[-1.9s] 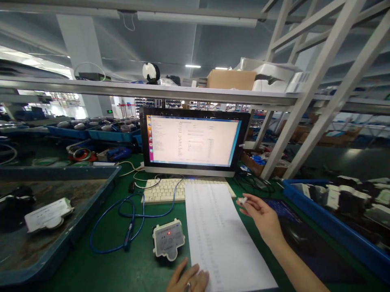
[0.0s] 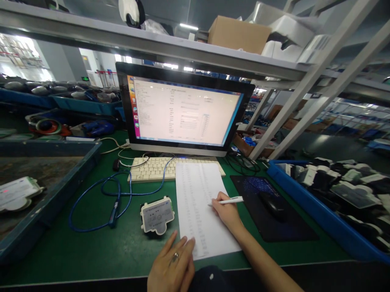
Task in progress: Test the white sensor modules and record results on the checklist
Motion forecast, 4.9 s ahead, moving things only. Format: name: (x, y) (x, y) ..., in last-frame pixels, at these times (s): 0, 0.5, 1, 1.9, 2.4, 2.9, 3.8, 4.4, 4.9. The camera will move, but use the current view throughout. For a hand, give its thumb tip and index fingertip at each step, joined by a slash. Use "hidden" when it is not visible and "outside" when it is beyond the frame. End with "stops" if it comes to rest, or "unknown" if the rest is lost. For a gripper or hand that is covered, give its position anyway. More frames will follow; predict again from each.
white pen: (227, 201) (226, 201) (227, 201) (234, 197) (234, 199) (236, 201) (231, 200) stops
right hand: (213, 200)/(219, 207) (212, 200)/(218, 207) (214, 202)/(219, 207) (217, 194)/(218, 195) (217, 195)/(221, 201) (219, 195)/(223, 202) (218, 201)/(223, 206) stops

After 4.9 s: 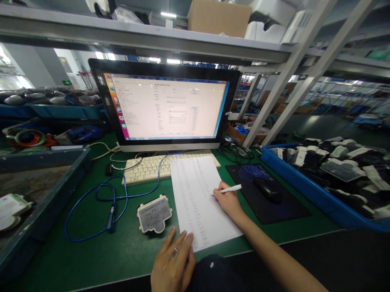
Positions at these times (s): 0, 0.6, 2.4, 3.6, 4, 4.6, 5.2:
white and black sensor module: hidden hidden hidden hidden (361, 150) (163, 206) (154, 212)
right hand: (216, 191)/(221, 196) (217, 192)/(222, 196) (212, 196)/(211, 191) unknown

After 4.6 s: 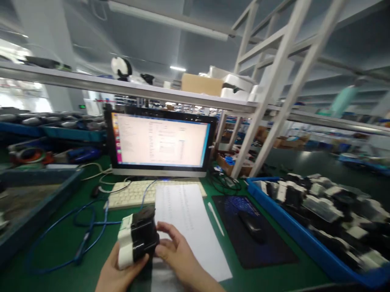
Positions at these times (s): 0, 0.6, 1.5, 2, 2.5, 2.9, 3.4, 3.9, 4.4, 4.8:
white and black sensor module: (138, 236) (127, 244) stops
left hand: (145, 253)/(135, 239) (114, 269)/(120, 223) (124, 264)/(115, 232) stops
right hand: (157, 252)/(158, 228) (133, 243)/(139, 223) stops

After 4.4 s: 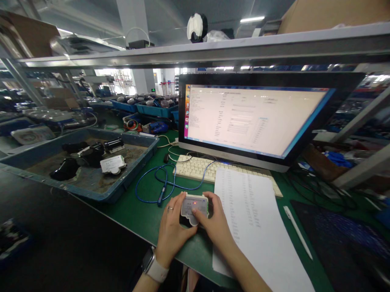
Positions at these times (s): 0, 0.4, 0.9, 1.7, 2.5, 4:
blue cable with probe: (161, 195) (161, 195) (161, 195) (161, 195) (164, 190) (186, 205)
left hand: (190, 221)/(185, 193) (190, 221)/(185, 193) (189, 220)/(185, 193) (190, 221)/(185, 193) (167, 192)/(161, 187) (185, 209)/(189, 201)

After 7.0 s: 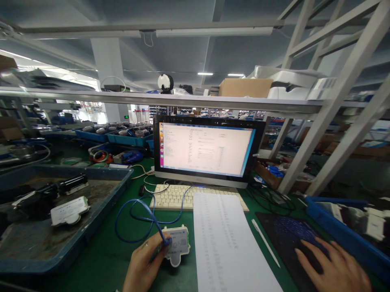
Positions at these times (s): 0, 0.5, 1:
blue cable with probe: (165, 240) (131, 255) (143, 252)
left hand: (166, 247)/(169, 237) (137, 253)/(134, 241) outside/(206, 290)

